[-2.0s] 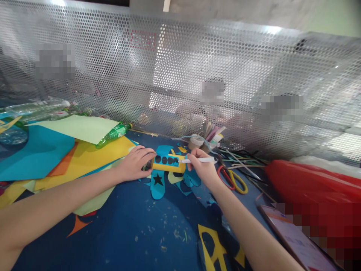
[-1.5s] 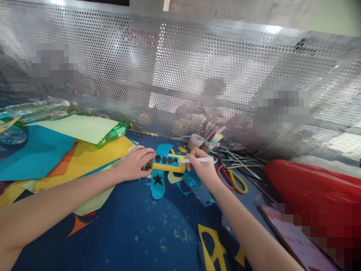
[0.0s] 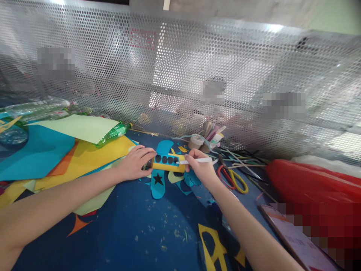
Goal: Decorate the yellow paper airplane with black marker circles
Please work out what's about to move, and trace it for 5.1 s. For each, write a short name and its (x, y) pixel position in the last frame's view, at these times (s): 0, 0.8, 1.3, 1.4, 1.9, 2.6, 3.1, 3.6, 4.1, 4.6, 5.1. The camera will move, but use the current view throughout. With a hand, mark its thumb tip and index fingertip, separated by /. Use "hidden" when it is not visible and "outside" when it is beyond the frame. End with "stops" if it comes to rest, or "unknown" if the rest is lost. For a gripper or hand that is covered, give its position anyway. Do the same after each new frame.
white marker with black tip: (195, 161) (194, 161) (194, 161) (195, 161) (194, 161) (194, 161) (195, 161) (195, 161) (196, 161) (203, 157) (211, 158)
right hand: (184, 155)/(190, 161) (183, 155)/(189, 161) (184, 156)/(189, 161) (184, 156)/(190, 161) (184, 155)/(190, 162) (184, 156)/(189, 161) (184, 156)/(190, 162) (185, 157)/(191, 162) (186, 157)/(192, 162) (194, 146)/(196, 155) (205, 146)/(204, 154)

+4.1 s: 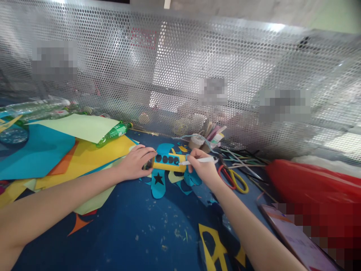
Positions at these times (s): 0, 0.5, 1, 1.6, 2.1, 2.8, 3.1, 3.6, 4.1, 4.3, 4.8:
white marker with black tip: (197, 161) (204, 157) (212, 158) (197, 160) (197, 160) (196, 161) (195, 161) (196, 161) stops
right hand: (187, 157)/(192, 162) (195, 145)/(197, 154) (206, 146)/(205, 154) (188, 153)/(195, 162) stops

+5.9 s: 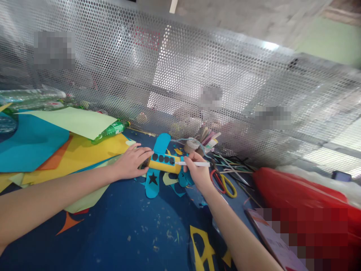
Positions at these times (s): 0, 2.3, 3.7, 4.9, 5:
yellow and blue paper airplane: (165, 163) (167, 164) (175, 134) (169, 159) (170, 160)
white marker with black tip: (193, 163) (200, 160) (203, 156) (198, 162) (196, 163)
left hand: (148, 165)/(154, 154) (152, 168)/(155, 160) (163, 153)/(166, 146) (153, 152)/(148, 146) (153, 153)/(148, 147)
right hand: (183, 156)/(189, 164) (191, 153)/(190, 161) (189, 155)/(196, 152) (194, 152)/(191, 156) (191, 154)/(188, 158)

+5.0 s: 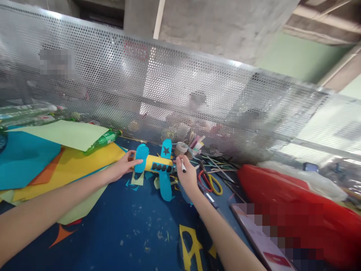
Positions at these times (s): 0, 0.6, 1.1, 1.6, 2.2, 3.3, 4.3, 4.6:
white marker with black tip: (183, 166) (180, 165) (182, 164) (157, 175) (155, 176) (160, 175) stops
right hand: (177, 158)/(175, 162) (176, 160)/(174, 161) (179, 159)/(178, 156) (153, 172)/(157, 175) (151, 172)/(155, 178) (156, 172)/(162, 178) (154, 170)/(159, 177) (154, 169)/(159, 176)

